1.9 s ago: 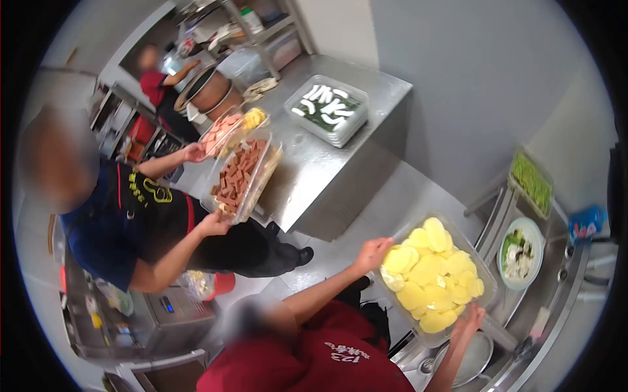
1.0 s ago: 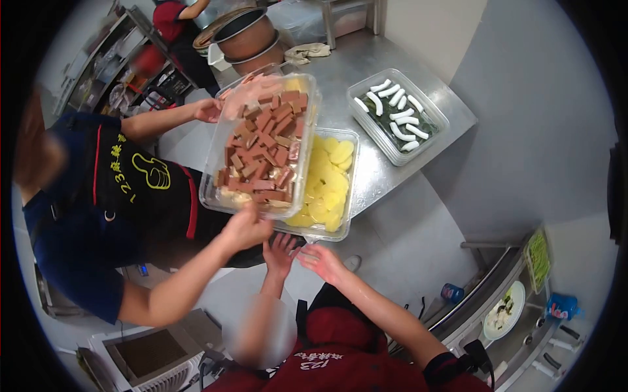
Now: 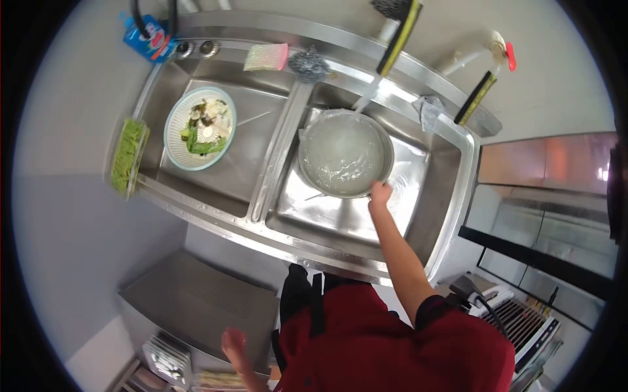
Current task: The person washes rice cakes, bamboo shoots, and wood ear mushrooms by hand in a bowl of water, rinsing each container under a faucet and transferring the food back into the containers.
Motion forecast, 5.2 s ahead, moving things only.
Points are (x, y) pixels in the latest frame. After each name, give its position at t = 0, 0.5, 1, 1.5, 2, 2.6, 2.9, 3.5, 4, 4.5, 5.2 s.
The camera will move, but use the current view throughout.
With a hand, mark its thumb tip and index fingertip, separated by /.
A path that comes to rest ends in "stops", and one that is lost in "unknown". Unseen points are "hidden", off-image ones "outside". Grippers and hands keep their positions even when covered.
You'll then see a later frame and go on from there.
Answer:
round stainless steel bowl: (345, 154) (410, 154) (364, 146) (364, 156) (406, 207) (326, 190) (307, 213) (307, 213) (307, 213) (307, 213) (359, 169)
clear plastic rice cake container: (167, 361) (167, 361) (167, 361) (167, 361) (167, 361) (167, 361) (167, 361) (167, 368) (162, 371) (155, 277) (399, 155)
white rice cake sticks: (167, 362) (167, 362) (167, 362) (167, 362) (167, 362) (167, 362) (167, 362) (168, 368) (159, 368) (157, 257) (355, 168)
left hand: (235, 335)/(238, 330) (342, 173)/(325, 129) (328, 185)/(320, 160) (333, 201)/(329, 190) (335, 207)/(351, 179) (176, 352)/(175, 345) (181, 374)/(187, 372) (177, 379)/(180, 377) outside/(182, 386) (142, 310)/(150, 295) (333, 191)/(338, 196)
right hand: (374, 180)/(373, 177) (443, 202)/(444, 203) (352, 182)/(353, 179) (349, 118)/(342, 127) (440, 216)/(454, 201) (346, 186)/(342, 196) (341, 151)/(341, 153) (162, 364)/(167, 361) (161, 368)/(156, 358) (190, 307)/(186, 275) (426, 203)/(436, 178)

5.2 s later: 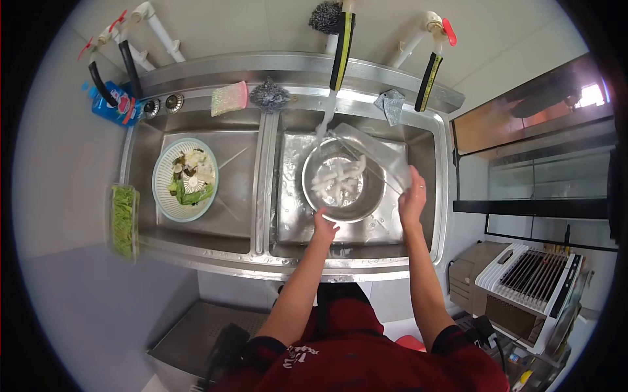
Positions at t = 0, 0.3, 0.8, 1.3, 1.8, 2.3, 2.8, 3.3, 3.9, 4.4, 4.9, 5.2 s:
round stainless steel bowl: (342, 179) (330, 172) (334, 167) stops
clear plastic rice cake container: (373, 157) (381, 156) (327, 160) (349, 176) (369, 160) (349, 166) (335, 168) (338, 161) (333, 152) (328, 139) (336, 135) (339, 146)
grey scouring cloth: (391, 105) (391, 105) (391, 105) (369, 111) (339, 124) (345, 141) (372, 153) (362, 182) (341, 209) (339, 191) (351, 167) (351, 150)
left hand: (324, 206)/(329, 209) (277, 173)/(283, 168) (285, 156)/(290, 143) (308, 178)/(310, 167) (329, 163)/(331, 151) (308, 169)/(309, 163) (304, 169)/(298, 151) (315, 176)/(300, 148) (302, 173)/(300, 159) (316, 162)/(312, 152) (320, 154)/(325, 152) (295, 148)/(313, 156)
right hand: (411, 192)/(413, 167) (407, 194)/(419, 178) (379, 163)/(390, 157) (384, 118)/(381, 112) (335, 131)/(333, 118) (342, 142)/(340, 133) (363, 146)/(363, 137) (360, 173)/(354, 170) (340, 201)/(344, 191) (347, 173)/(345, 174) (347, 163)/(349, 163) (388, 144)/(382, 151)

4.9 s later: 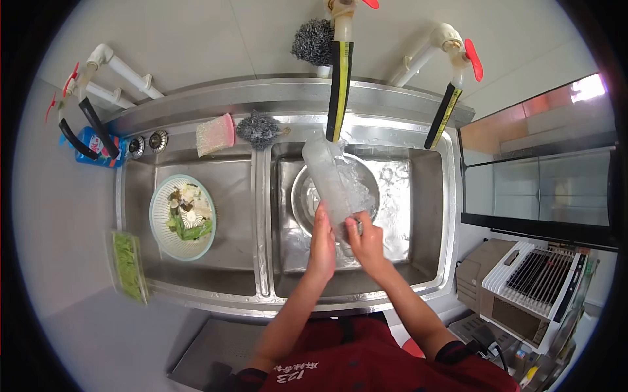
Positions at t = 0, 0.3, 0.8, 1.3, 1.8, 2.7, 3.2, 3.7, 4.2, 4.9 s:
clear plastic rice cake container: (336, 186) (340, 188) (330, 176) (354, 203) (370, 212) (271, 298) stops
white rice cake sticks: hidden hidden hidden (333, 204) (335, 204) (337, 205) (337, 207) (344, 209) (348, 218) (264, 292)
grey scouring cloth: (353, 214) (352, 191) (350, 158) (379, 138) stops
left hand: (318, 214)/(324, 201) (291, 193)/(311, 199) (300, 180)/(316, 189) (356, 247)/(342, 255) (374, 278)/(382, 267) (253, 356)/(243, 348) (314, 192)/(303, 189) (329, 204)/(331, 204) (333, 239)/(331, 232) (271, 314)/(264, 305)
right hand: (349, 219)/(351, 216) (393, 183)/(386, 187) (340, 167)/(341, 146) (391, 149)/(404, 131) (392, 232)/(384, 214) (345, 191)/(355, 176) (326, 189)/(317, 178) (338, 203)/(344, 192) (339, 234)/(336, 224) (342, 195)/(353, 181)

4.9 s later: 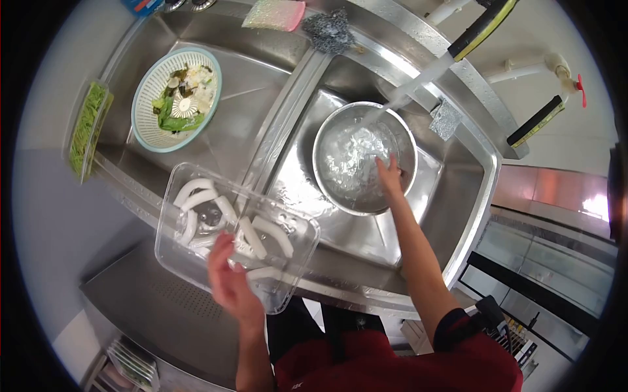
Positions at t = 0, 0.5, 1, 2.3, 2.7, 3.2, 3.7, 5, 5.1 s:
clear plastic rice cake container: (237, 237) (237, 237) (237, 237) (195, 258) (185, 361) outside (185, 391) stops
white rice cake sticks: (229, 225) (229, 225) (229, 225) (199, 250) (183, 354) (188, 391) (182, 390) stops
clear container of dark greens: hidden hidden hidden (134, 370) (134, 370) (134, 372) (133, 381) (115, 364) (115, 364)
left hand: (235, 263)/(231, 244) (347, 161)/(338, 148) (374, 171)/(372, 167) (191, 303)/(187, 290) (216, 373)/(216, 367) outside outside (151, 386)/(155, 386) (152, 389)/(154, 388)
right hand: (371, 159)/(387, 152) (360, 176)/(357, 167) (369, 177)/(370, 175) (248, 262)/(249, 227) (192, 355)/(174, 335) (131, 367)/(131, 362) (127, 373)/(128, 372) (108, 353)/(109, 347) (110, 360)/(111, 353)

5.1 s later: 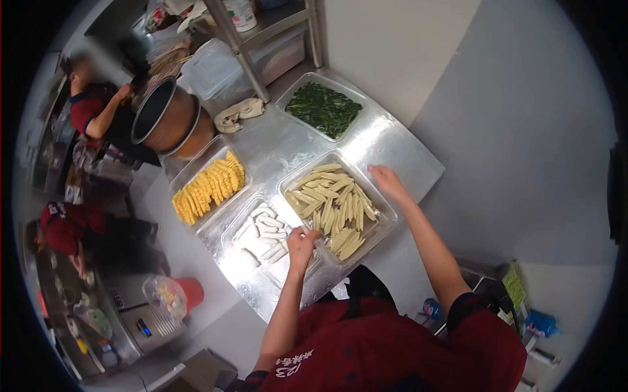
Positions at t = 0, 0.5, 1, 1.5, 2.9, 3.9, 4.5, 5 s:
clear plastic bamboo shoot container: (337, 207) (444, 317) outside outside outside outside outside outside
pale yellow bamboo shoots: (335, 208) (432, 287) outside outside stops
left hand: (314, 233)/(313, 236) (398, 336)/(391, 336) (395, 385)/(391, 381) outside outside outside outside outside
right hand: (369, 167)/(370, 170) (411, 356)/(421, 341) outside outside outside outside outside outside

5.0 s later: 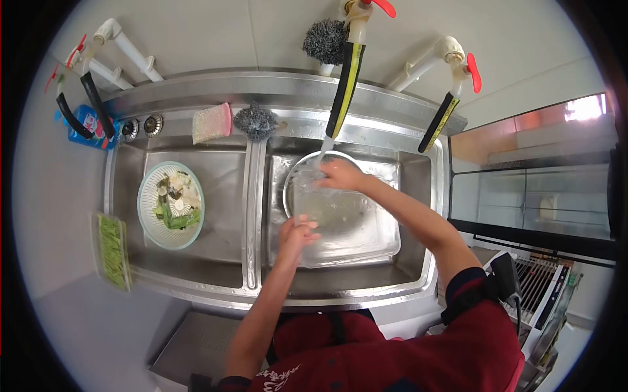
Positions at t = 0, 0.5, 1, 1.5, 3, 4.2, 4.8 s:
grey scouring cloth: (319, 174) (359, 186) (351, 208) (375, 192) (341, 153) (323, 168) (380, 158)
clear plastic bamboo shoot container: (343, 218) (326, 208) (331, 195) (329, 166) (333, 184) (322, 181) (324, 212)
left hand: (304, 229)/(303, 219) (297, 228)/(292, 210) (312, 237)/(300, 211) (280, 193)/(290, 175) (317, 194)/(317, 194) (285, 188)/(300, 193) (286, 214)/(297, 231)
right hand: (323, 182)/(321, 168) (355, 178)/(352, 176) (345, 203)/(338, 201) (367, 199)/(365, 187) (324, 174)/(331, 155) (317, 173)/(317, 151) (390, 163)/(385, 162)

